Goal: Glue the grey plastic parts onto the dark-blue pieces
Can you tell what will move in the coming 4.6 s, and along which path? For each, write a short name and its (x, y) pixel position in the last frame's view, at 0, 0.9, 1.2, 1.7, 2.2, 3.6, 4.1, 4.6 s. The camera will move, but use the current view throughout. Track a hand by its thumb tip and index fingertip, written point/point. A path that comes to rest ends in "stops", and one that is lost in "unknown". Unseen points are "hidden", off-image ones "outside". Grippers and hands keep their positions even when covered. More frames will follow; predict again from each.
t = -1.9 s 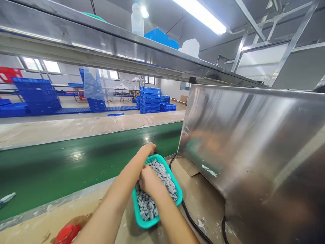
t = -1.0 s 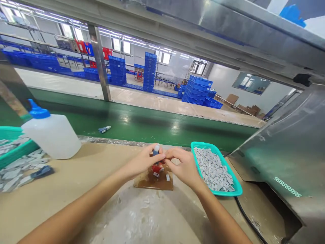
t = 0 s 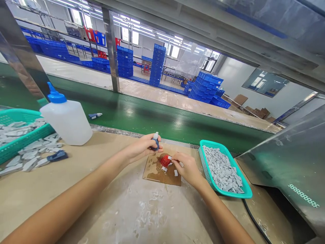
dark-blue plastic piece with grey tip: (155, 142) (160, 143) (161, 144) (165, 149) (168, 145) (177, 125) stops
dark-blue plastic piece with grey tip: hidden hidden (241, 145) (241, 145) (241, 145) (241, 145) (230, 139) (216, 131)
small grey plastic part: (170, 158) (168, 156) (169, 154) (170, 150) hidden hidden hidden hidden
left hand: (159, 146)/(159, 141) (164, 146)/(164, 140) (165, 148)/(166, 143) (169, 154)/(171, 150) (168, 146)/(169, 140) unknown
right hand: (174, 159)/(170, 163) (172, 157)/(167, 161) (174, 155)/(169, 159) (174, 154)/(169, 153) (170, 159)/(162, 149) (217, 159)/(211, 156) (219, 158)/(213, 154) (218, 153)/(211, 150)

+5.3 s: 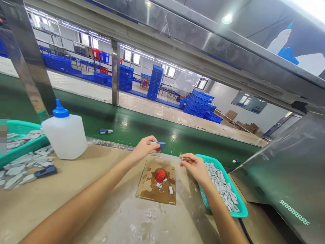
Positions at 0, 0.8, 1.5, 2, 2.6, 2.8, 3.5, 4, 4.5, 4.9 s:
dark-blue plastic piece with grey tip: (160, 146) (160, 148) (160, 148) (163, 151) (169, 157) (169, 157) (171, 159) (138, 141) (147, 140) (147, 140)
dark-blue plastic piece with grey tip: (236, 161) (236, 161) (236, 161) (236, 161) (236, 161) (236, 161) (236, 161) (236, 161) (236, 161) (192, 147)
small grey plastic part: (181, 159) (166, 173) (163, 172) (167, 165) (172, 160) (172, 160) (169, 159) (131, 139) hidden hidden
left hand: (163, 144)/(156, 145) (165, 146)/(163, 147) (165, 151)/(163, 149) (166, 155)/(166, 152) (172, 163)/(173, 161) (174, 163)/(172, 160) (168, 153)/(165, 147) (131, 137)/(128, 133) (154, 139)/(155, 126) (175, 150)/(176, 148)
right hand: (183, 162)/(180, 158) (168, 173)/(162, 172) (167, 173)/(163, 176) (171, 166)/(167, 169) (175, 162)/(172, 163) (175, 163)/(172, 163) (177, 163)/(173, 159) (206, 163)/(203, 165) (208, 174)/(201, 173) (205, 172)/(200, 173)

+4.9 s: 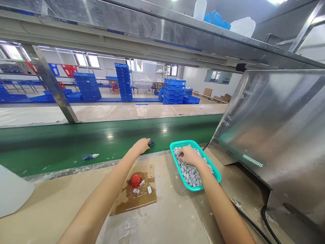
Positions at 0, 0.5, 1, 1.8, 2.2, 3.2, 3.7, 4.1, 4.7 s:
dark-blue plastic piece with grey tip: (151, 143) (100, 160) (58, 181) (54, 180) (63, 177) (69, 175) (85, 179) (87, 178) (92, 177)
small grey plastic part: hidden (166, 148) (142, 168) (140, 174) (137, 179) (134, 173) (140, 160) stops
left hand: (151, 148)/(152, 146) (119, 148)/(121, 145) (122, 150)/(122, 151) (112, 157)/(110, 149) (116, 156)/(111, 147) (131, 158)/(130, 151) (138, 167)/(139, 160) (139, 166)/(140, 160) (141, 166)/(142, 159)
right hand: (183, 157)/(179, 160) (166, 149)/(164, 147) (141, 172)/(140, 166) (140, 176)/(137, 175) (140, 178)/(138, 183) (138, 173)/(135, 178) (144, 163)/(140, 163) (145, 165)/(140, 164) (147, 162)/(141, 165)

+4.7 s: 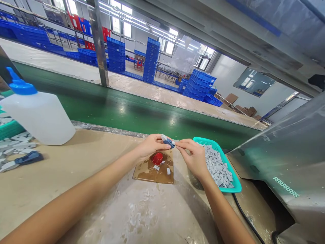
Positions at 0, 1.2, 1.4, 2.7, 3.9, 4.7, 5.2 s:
dark-blue plastic piece with grey tip: (168, 142) (171, 144) (173, 144) (187, 147) (181, 136) (143, 125) (147, 125)
small grey plastic part: (173, 143) (176, 143) (174, 144) (181, 146) (168, 134) (140, 124) (138, 122)
left hand: (173, 147)/(173, 141) (174, 149)/(172, 145) (175, 149)/(174, 144) (175, 144)/(178, 144) (166, 135)/(164, 132) (127, 127)/(131, 118) (132, 124)/(129, 124)
right hand: (179, 145)/(173, 146) (180, 146)/(175, 148) (181, 148)/(173, 147) (176, 149)/(179, 135) (205, 158)/(200, 151) (204, 154)/(199, 151) (204, 151)/(199, 150)

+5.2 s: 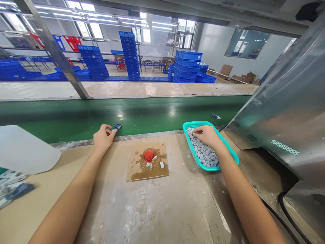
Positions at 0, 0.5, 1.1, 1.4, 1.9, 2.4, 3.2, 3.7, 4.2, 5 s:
dark-blue plastic piece with grey tip: (117, 127) (60, 130) (60, 130) (60, 130) (60, 130) (60, 130) (60, 130) hidden hidden hidden
dark-blue plastic piece with grey tip: (215, 117) (215, 117) (215, 117) (215, 117) (215, 117) (215, 117) (181, 116) (135, 117) (64, 139) (80, 140)
small grey plastic part: (118, 126) (91, 129) (91, 129) (91, 129) (91, 129) (91, 129) hidden hidden hidden hidden
small grey plastic part: hidden hidden hidden hidden hidden hidden hidden (191, 128) (152, 150) (149, 154)
left hand: (116, 130)/(114, 130) (123, 133)/(120, 137) (123, 133)/(120, 138) (122, 132)/(121, 138) (122, 133)/(120, 138) (123, 133)/(121, 138) (171, 123)/(176, 118) (135, 121)/(141, 123) (126, 129)/(129, 126) (128, 128)/(129, 124)
right hand: (196, 134)/(192, 135) (196, 139)/(190, 137) (197, 136)/(188, 136) (197, 137)/(190, 139) (196, 136)/(188, 136) (197, 136)/(189, 136) (196, 132)/(188, 130) (194, 130)/(189, 129) (155, 150)/(150, 152) (152, 154)/(149, 157)

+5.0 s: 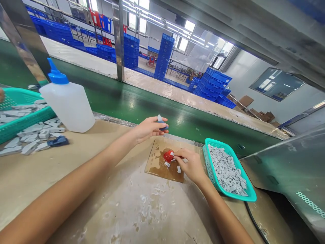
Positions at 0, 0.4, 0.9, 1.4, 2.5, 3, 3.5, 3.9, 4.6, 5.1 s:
dark-blue plastic piece with grey tip: (162, 125) (165, 126) (168, 130) (180, 144) (180, 144) (182, 144) (182, 144) (181, 145) (183, 146) (155, 121)
small grey plastic part: (172, 154) (173, 152) (175, 149) (185, 144) (185, 145) (186, 146) (188, 146) (185, 147) (181, 147) hidden
left hand: (166, 124)/(167, 121) (167, 128)/(168, 123) (171, 135)/(172, 129) (180, 149)/(184, 145) (181, 150)/(184, 145) (182, 150)/(183, 145) (183, 151)/(183, 144) (183, 152)/(183, 144) (184, 146)/(181, 138) (152, 123)/(151, 113)
right hand: (175, 156)/(171, 157) (177, 154)/(172, 157) (179, 152)/(175, 154) (189, 148)/(186, 147) (189, 149)/(186, 149) (189, 150)/(186, 150) (192, 150)/(187, 151) (190, 151)/(185, 152) (200, 149)/(198, 139) (215, 159)/(209, 156)

